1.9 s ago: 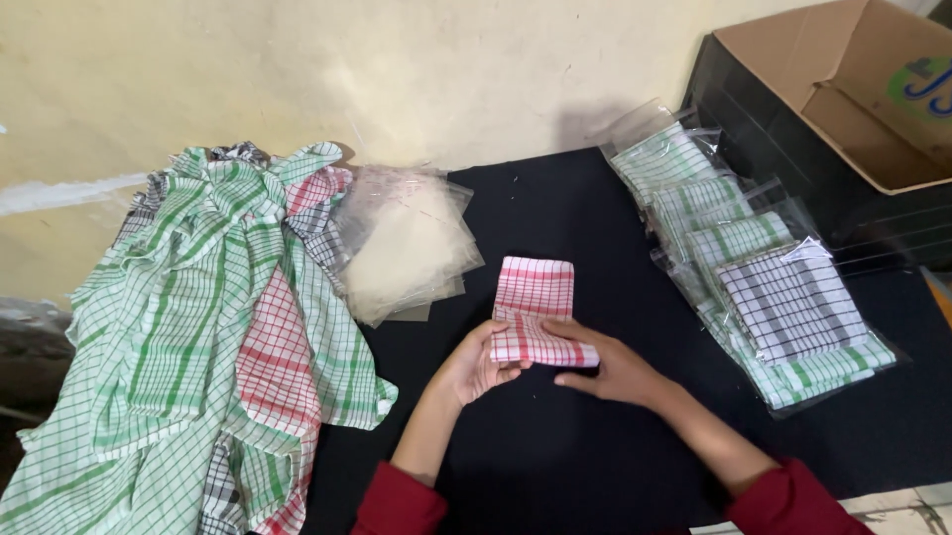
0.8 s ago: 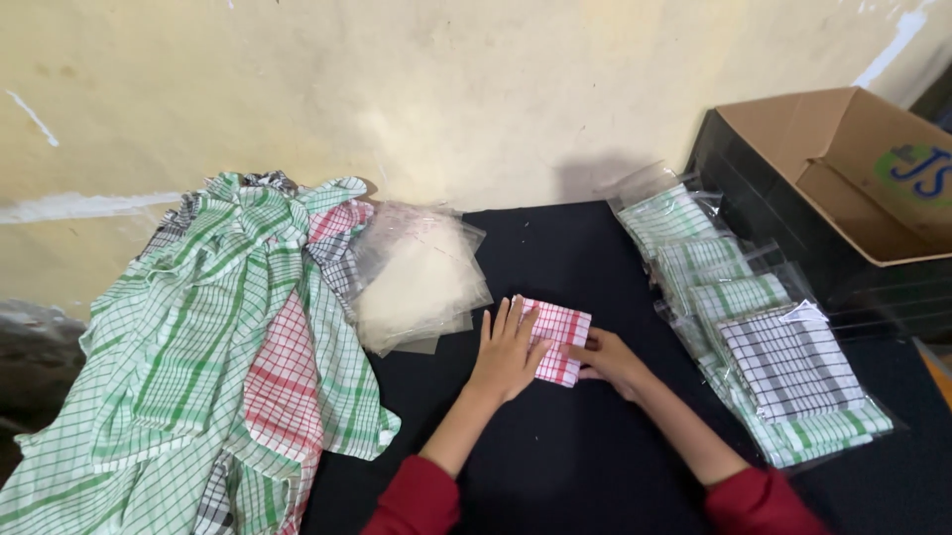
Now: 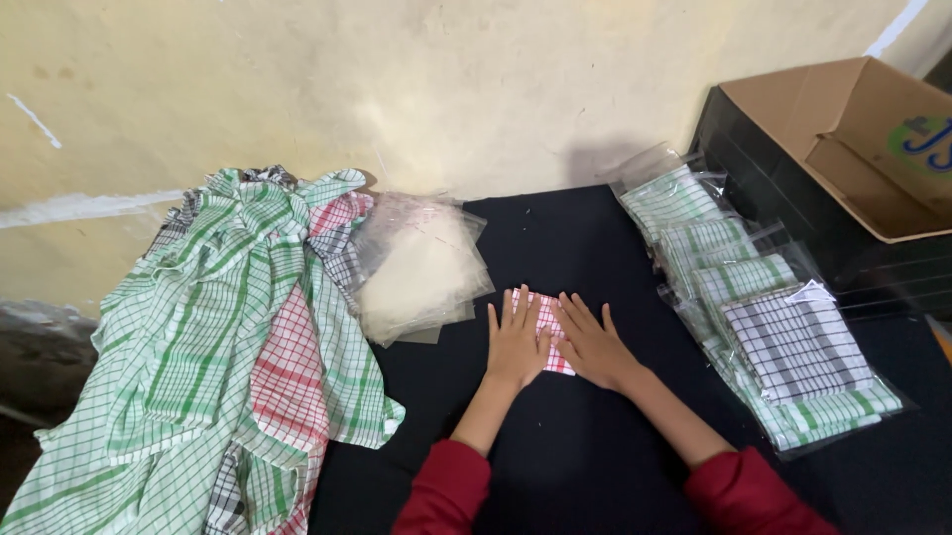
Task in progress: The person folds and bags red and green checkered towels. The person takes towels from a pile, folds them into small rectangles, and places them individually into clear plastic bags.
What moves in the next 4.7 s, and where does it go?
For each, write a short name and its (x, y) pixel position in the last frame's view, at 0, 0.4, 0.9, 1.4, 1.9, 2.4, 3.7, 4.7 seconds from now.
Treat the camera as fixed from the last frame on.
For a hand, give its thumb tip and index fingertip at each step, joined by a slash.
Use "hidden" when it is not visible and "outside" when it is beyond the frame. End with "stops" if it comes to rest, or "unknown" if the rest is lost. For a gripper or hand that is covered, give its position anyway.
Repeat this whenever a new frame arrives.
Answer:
red checkered towel: (546, 331) (542, 329) (537, 328) (535, 333) (537, 329) (537, 329) (557, 314) (526, 288)
clear plastic bag: hidden hidden (415, 274) (439, 275) (569, 299) (559, 346) (528, 380) (558, 367)
left hand: (548, 330)/(538, 298) (515, 318)/(510, 292) (429, 313)/(422, 304) (457, 298)/(458, 298) (588, 349)/(577, 340) (529, 312)/(524, 290) (508, 330)/(536, 334) (524, 329)/(539, 320)
right hand: (554, 339)/(552, 305) (563, 335)/(563, 293) (573, 321)/(567, 294) (567, 324)/(557, 317) (598, 294)/(578, 276) (584, 306)/(563, 305) (546, 311)/(545, 301) (530, 285)/(517, 257)

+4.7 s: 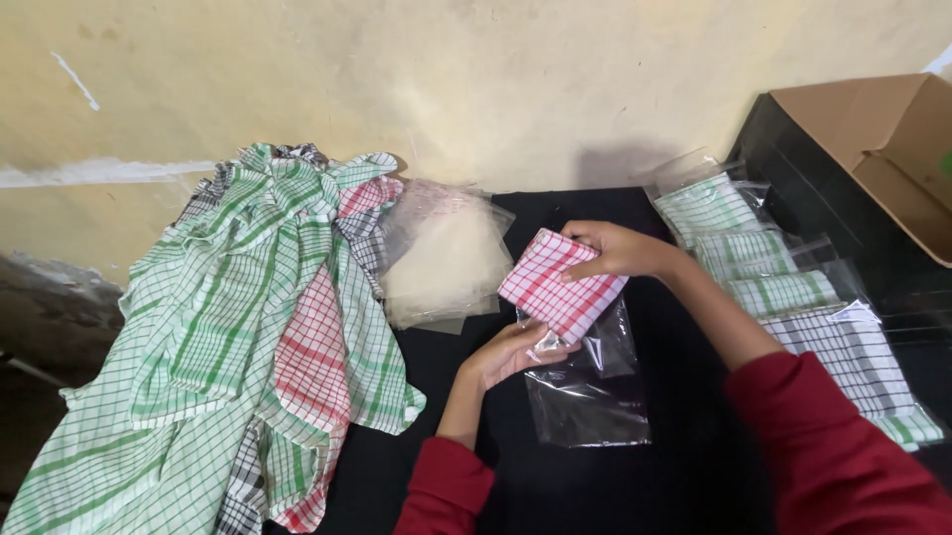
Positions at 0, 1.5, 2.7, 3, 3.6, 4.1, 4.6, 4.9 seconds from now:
red checkered towel: (562, 285) (569, 301) (535, 338) (544, 341) (568, 322) (559, 357) stops
clear plastic bag: (583, 369) (564, 348) (538, 307) (546, 309) (573, 291) (559, 337) stops
left hand: (552, 327)/(566, 320) (551, 305)/(551, 287) (521, 298)/(523, 257) (515, 300)/(515, 249) (525, 290)/(526, 285) (529, 307)/(524, 290) (552, 334)/(537, 308) (552, 335)/(538, 308)
right hand: (563, 283)/(551, 254) (556, 272)/(546, 241) (568, 269)/(586, 212) (580, 298)/(574, 276) (613, 285)/(614, 279) (585, 313)/(598, 282) (553, 347)/(565, 316) (554, 343)/(562, 314)

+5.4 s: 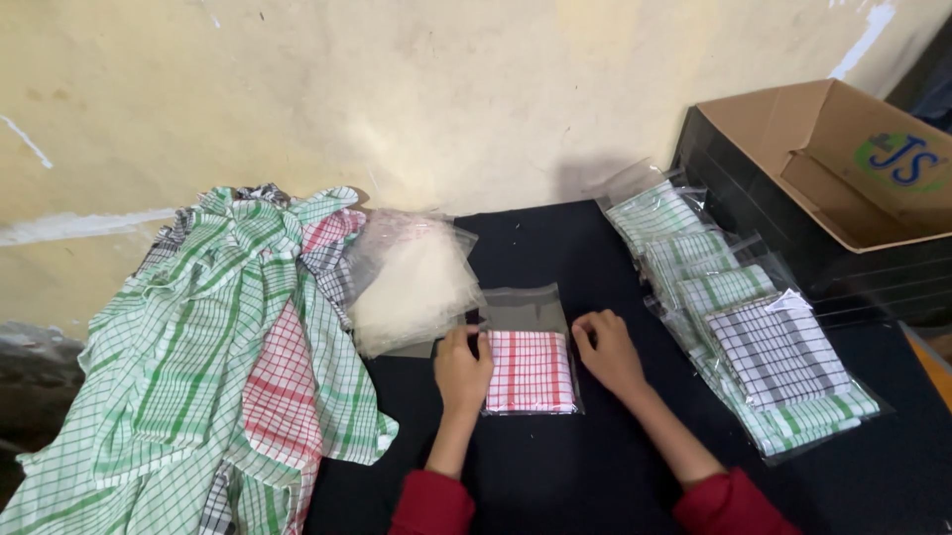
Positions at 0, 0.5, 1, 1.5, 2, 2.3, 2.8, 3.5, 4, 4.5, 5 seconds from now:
red checkered towel: (528, 372) (539, 354) (531, 326) (569, 260) (583, 243) (577, 244) stops
clear plastic bag: (527, 351) (533, 328) (517, 307) (562, 249) (580, 233) (576, 232) stops
green checkered towel: (204, 320) (204, 320) (204, 320) (204, 320) (204, 320) (204, 320) (204, 320) (190, 335) (257, 348) (429, 388) (517, 408)
left hand: (484, 334)/(478, 333) (505, 330)/(498, 326) (485, 322)/(493, 312) (478, 318)/(479, 309) (483, 324)/(477, 310) (465, 323)/(456, 308) (259, 381)/(232, 367) (242, 364)/(236, 359) (397, 320)/(395, 303) (572, 393)/(579, 376) (574, 403)/(588, 390)
right hand: (571, 331)/(571, 330) (565, 341)/(567, 319) (575, 329)/(569, 311) (590, 264)/(603, 237) (556, 276)/(567, 256) (550, 277)/(561, 251) (502, 318)/(503, 302) (506, 319)/(505, 303) (502, 315)/(493, 303) (458, 325)/(460, 320) (512, 311)/(526, 290)

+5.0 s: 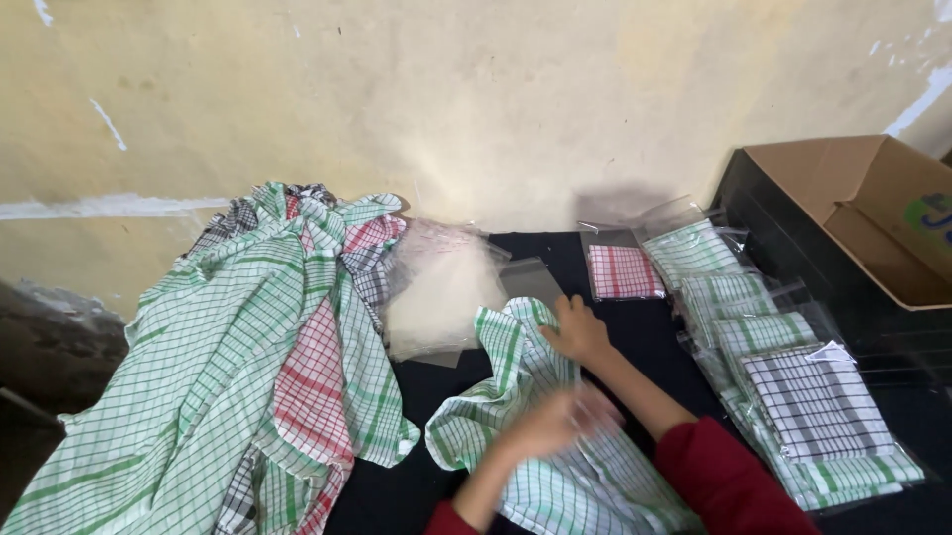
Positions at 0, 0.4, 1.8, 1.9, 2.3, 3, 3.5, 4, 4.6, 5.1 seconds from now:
green checkered towel: (535, 431) (550, 439) (553, 413) (548, 396) (532, 375) (537, 383) (539, 396) (537, 402) (541, 408) (545, 411)
left hand: (599, 431)/(615, 420) (491, 315)/(497, 300) (473, 313)/(470, 305) (429, 284)/(432, 276) (434, 282)/(397, 262) (418, 401)/(416, 409) (390, 485)/(377, 507) (374, 534)/outside outside (500, 472)/(486, 419)
right hand: (540, 333)/(556, 314) (570, 343)/(559, 333) (639, 300)/(620, 270) (646, 296)/(630, 263) (607, 298)/(602, 269) (658, 440)/(633, 431) (716, 513)/(683, 457) (718, 511)/(692, 466) outside/(740, 525) (630, 484)/(600, 447)

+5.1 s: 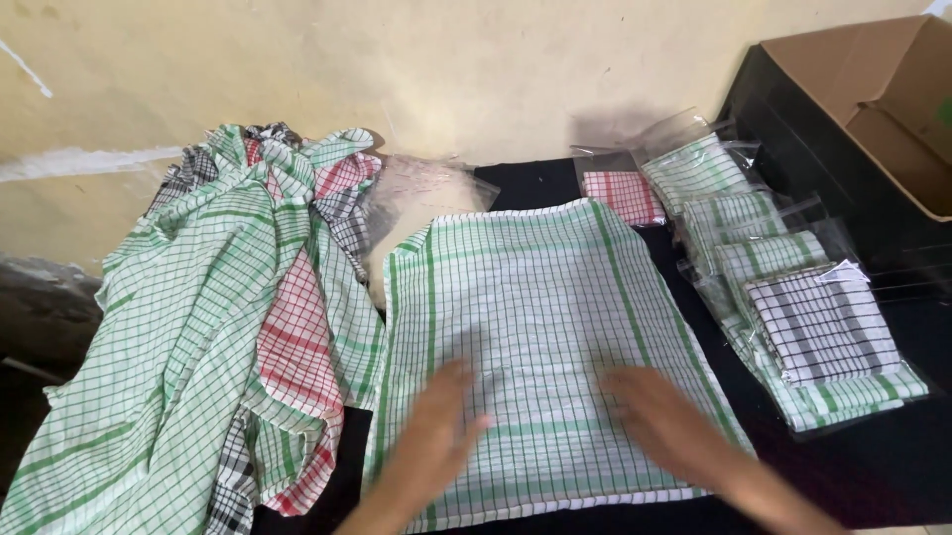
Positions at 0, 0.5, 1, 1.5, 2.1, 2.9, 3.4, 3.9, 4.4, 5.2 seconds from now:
green checkered towel: (535, 354) (540, 352) (540, 355) (535, 353) (531, 358) (532, 355) (525, 345) (530, 332) (528, 344) (528, 341)
left hand: (490, 417)/(474, 365) (449, 430)/(427, 378) (465, 388)/(448, 359) (478, 373)/(458, 330) (499, 339)/(481, 299) (425, 321)/(405, 297) (426, 271)/(402, 248) (424, 271)/(394, 251) (493, 271)/(476, 245) (503, 311)/(482, 277)
right hand: (624, 419)/(593, 384) (616, 418)/(625, 363) (602, 386)/(601, 324) (576, 368)/(577, 323) (544, 331)/(545, 291) (615, 265)/(620, 239) (591, 223)/(589, 206) (597, 198)/(607, 183) (536, 265)/(536, 235) (542, 302)/(537, 268)

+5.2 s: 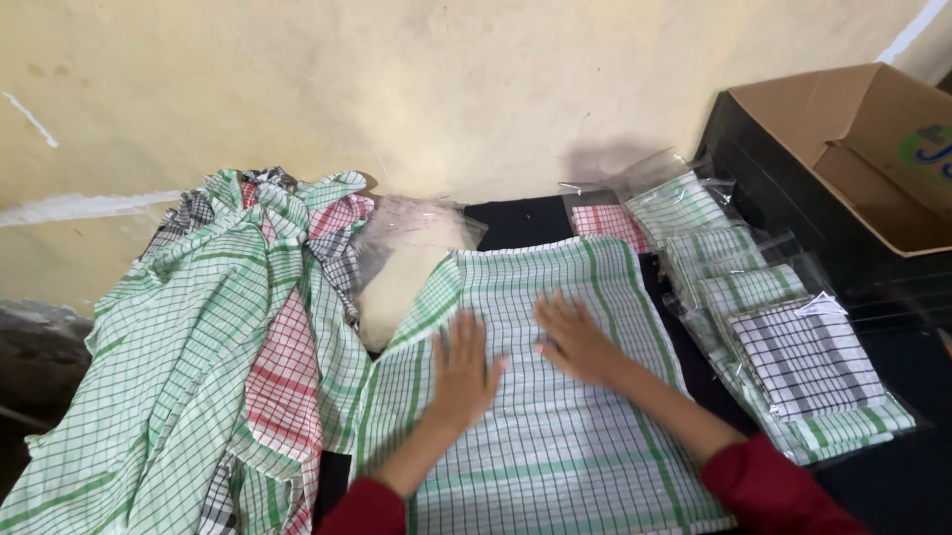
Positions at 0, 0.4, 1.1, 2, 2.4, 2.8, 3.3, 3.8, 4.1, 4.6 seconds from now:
green checkered towel: (524, 383) (525, 382) (525, 378) (535, 403) (542, 440) (544, 453) stops
left hand: (497, 353)/(475, 318) (390, 343)/(378, 316) (417, 297)/(410, 281) (378, 329)/(381, 321) (367, 484)/(378, 481) (365, 531)/(379, 524) outside outside/(387, 528) (552, 437)/(538, 383) (444, 420)/(421, 380)
right hand: (536, 343)/(530, 308) (599, 326)/(598, 301) (598, 261)/(596, 237) (650, 291)/(638, 262) (720, 456)/(702, 440) (739, 505)/(734, 499) (765, 530)/(750, 524) (701, 514)/(696, 493) (549, 432)/(540, 385) (600, 406)/(605, 360)

